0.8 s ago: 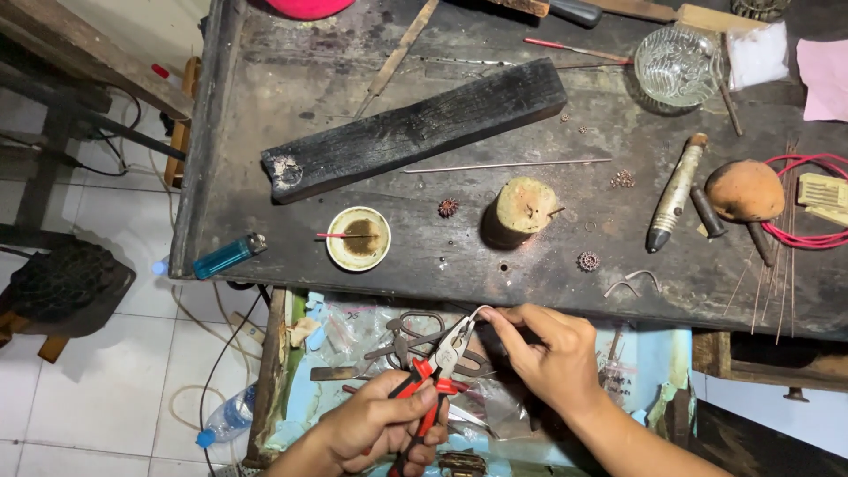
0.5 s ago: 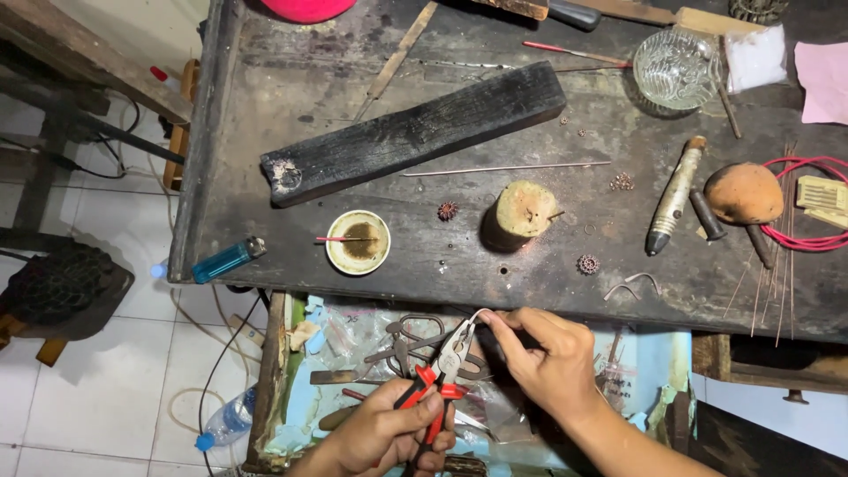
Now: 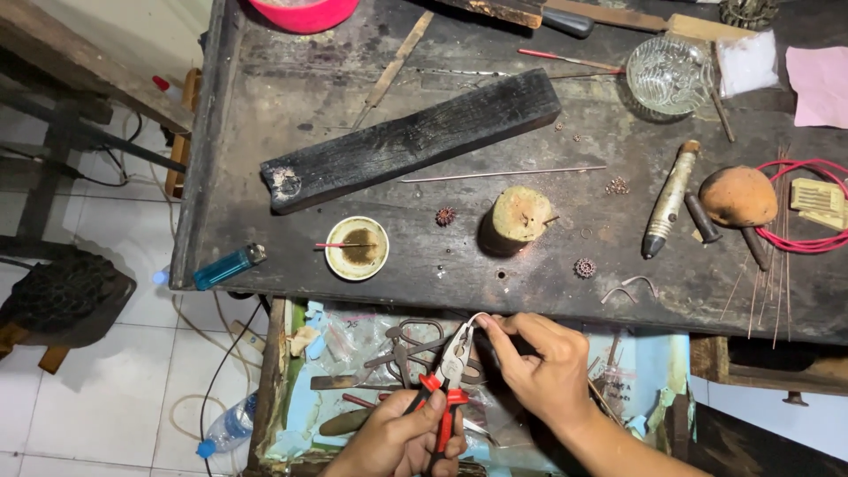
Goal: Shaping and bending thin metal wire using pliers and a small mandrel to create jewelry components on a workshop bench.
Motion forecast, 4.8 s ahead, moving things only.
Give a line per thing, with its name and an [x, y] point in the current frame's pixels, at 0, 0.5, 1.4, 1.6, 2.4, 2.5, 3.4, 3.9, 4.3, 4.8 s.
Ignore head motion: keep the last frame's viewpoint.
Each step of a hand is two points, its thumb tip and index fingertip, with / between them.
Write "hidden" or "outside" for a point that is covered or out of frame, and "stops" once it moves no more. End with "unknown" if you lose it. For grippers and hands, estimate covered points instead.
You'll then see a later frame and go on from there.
red and black handled pliers: [445, 384] [452, 388] [457, 389] [458, 390] [463, 392] [471, 401] [478, 410] [459, 392] [458, 384] [460, 384]
small curved metal wire piece: [478, 315] [478, 316] [482, 317] [481, 316] [484, 316] [497, 330] [506, 344] [479, 324] [475, 314] [475, 316]
left hand: [449, 391]/[458, 425] [455, 389]/[471, 427] [456, 390]/[477, 410] [459, 388]/[479, 423] [465, 399]/[487, 423] [471, 419]/[494, 437] [477, 433]/[511, 447] [458, 398]/[485, 425] [458, 387]/[482, 421] [460, 383]/[486, 422]
right hand: [484, 322]/[500, 342] [485, 322]/[505, 350] [484, 326]/[505, 346] [485, 325]/[507, 350] [496, 340]/[499, 337] [511, 354]/[509, 339] [521, 361]/[514, 344] [486, 342]/[491, 336] [482, 329]/[493, 344] [483, 326]/[498, 351]

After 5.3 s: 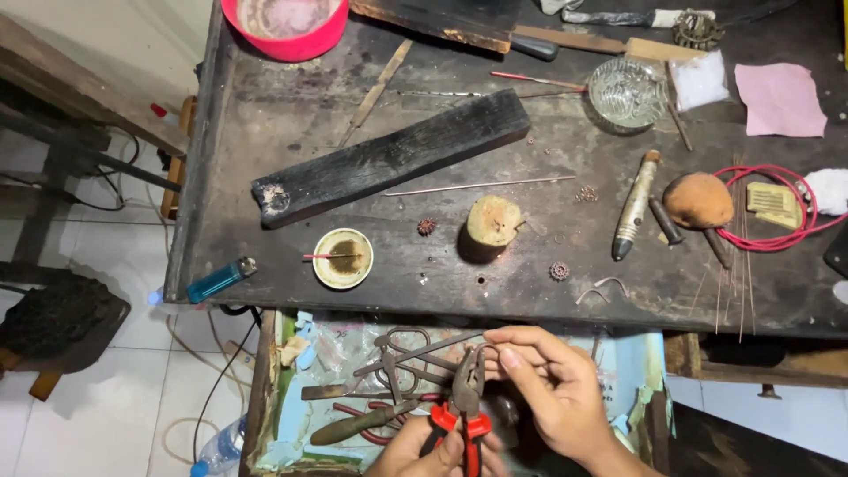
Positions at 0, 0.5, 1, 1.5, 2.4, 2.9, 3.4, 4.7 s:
red and black handled pliers: [462, 411] [475, 420] [476, 423] [472, 425] [466, 418] [448, 391] [449, 389] [471, 428]
small curved metal wire piece: [488, 347] [506, 346] [505, 350] [501, 352] [485, 344] [462, 319] [460, 316] [491, 367]
left hand: [461, 437]/[489, 431] [476, 450]/[517, 435] [479, 455]/[518, 440] [476, 455]/[515, 450] [464, 439]/[501, 447] [451, 399]/[475, 426] [452, 394]/[476, 425] [473, 451]/[510, 438]
right hand: [506, 353]/[488, 339] [528, 360]/[505, 337] [527, 365]/[503, 343] [526, 366]/[502, 347] [504, 355]/[484, 341] [476, 330]/[455, 332] [473, 331]/[453, 336] [516, 369]/[477, 338]

